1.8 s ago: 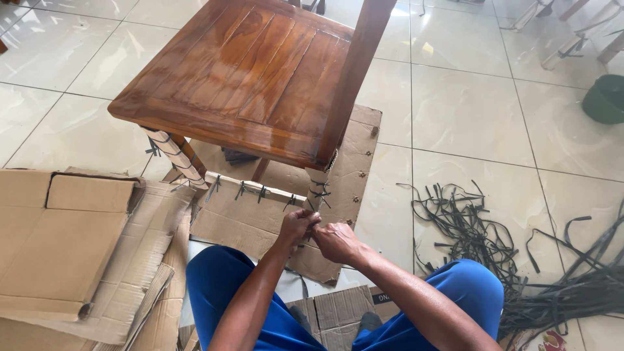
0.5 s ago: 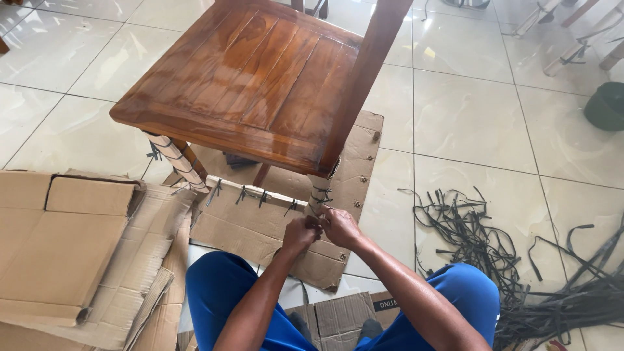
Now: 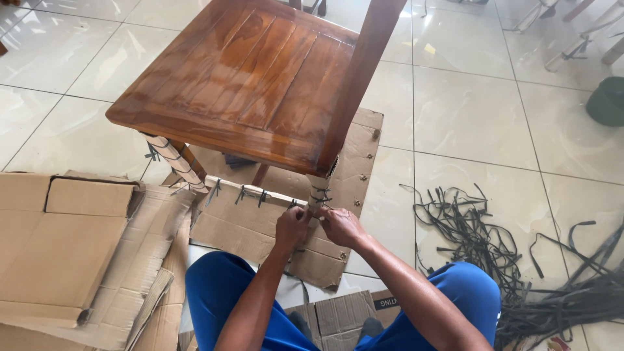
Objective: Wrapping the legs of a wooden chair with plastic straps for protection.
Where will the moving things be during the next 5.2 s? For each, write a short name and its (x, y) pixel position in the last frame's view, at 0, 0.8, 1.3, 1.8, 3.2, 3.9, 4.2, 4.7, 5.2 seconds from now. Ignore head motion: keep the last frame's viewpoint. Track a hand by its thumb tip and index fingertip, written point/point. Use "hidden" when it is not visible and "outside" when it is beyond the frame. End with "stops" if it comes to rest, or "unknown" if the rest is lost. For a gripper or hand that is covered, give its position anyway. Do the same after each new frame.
right hand: (323, 223)/(317, 219) (321, 223)/(318, 221) (319, 221)/(319, 221) (323, 215)/(321, 217) (323, 222)/(322, 221) (334, 212)/(327, 209) (334, 215)/(325, 210) (330, 217)/(326, 218) (330, 214)/(325, 211)

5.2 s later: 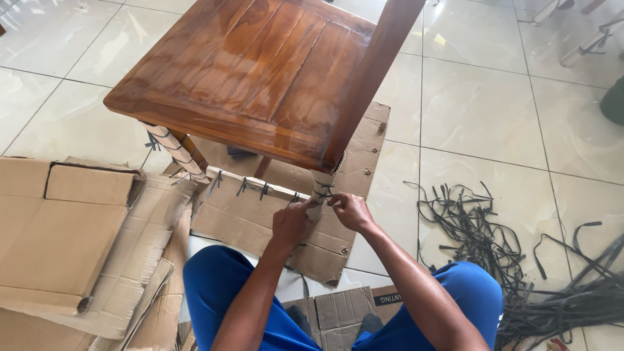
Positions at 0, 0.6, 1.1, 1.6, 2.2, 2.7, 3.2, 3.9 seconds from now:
left hand: (305, 214)/(318, 207) (312, 215)/(316, 213) (316, 203)/(315, 208) (315, 204)/(314, 205) (316, 207)/(316, 208) (314, 211)/(312, 204) (316, 215)/(315, 211) (317, 204)/(315, 205)
right hand: (335, 209)/(329, 206) (325, 215)/(319, 211) (319, 213)/(319, 208) (319, 211)/(318, 209) (321, 212)/(319, 206) (320, 215)/(318, 210) (324, 216)/(319, 209) (332, 200)/(332, 205)

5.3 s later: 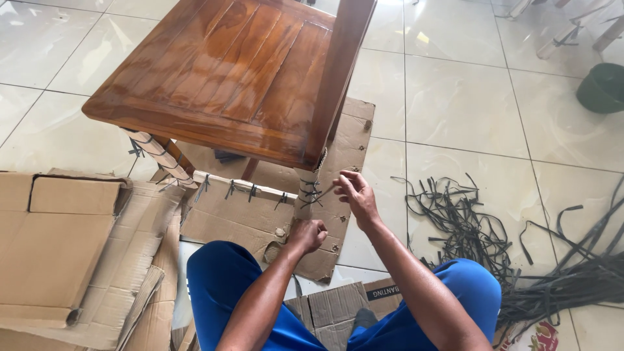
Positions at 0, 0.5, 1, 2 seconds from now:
small cutting blade: hidden (412, 237) (414, 252) (345, 226)
left hand: (322, 234)/(323, 235) (348, 252)/(349, 251) (340, 263)/(338, 261) (328, 223)/(332, 218)
right hand: (340, 177)/(340, 173) (407, 242)/(412, 228) (413, 250)/(418, 244) (350, 228)/(351, 230)

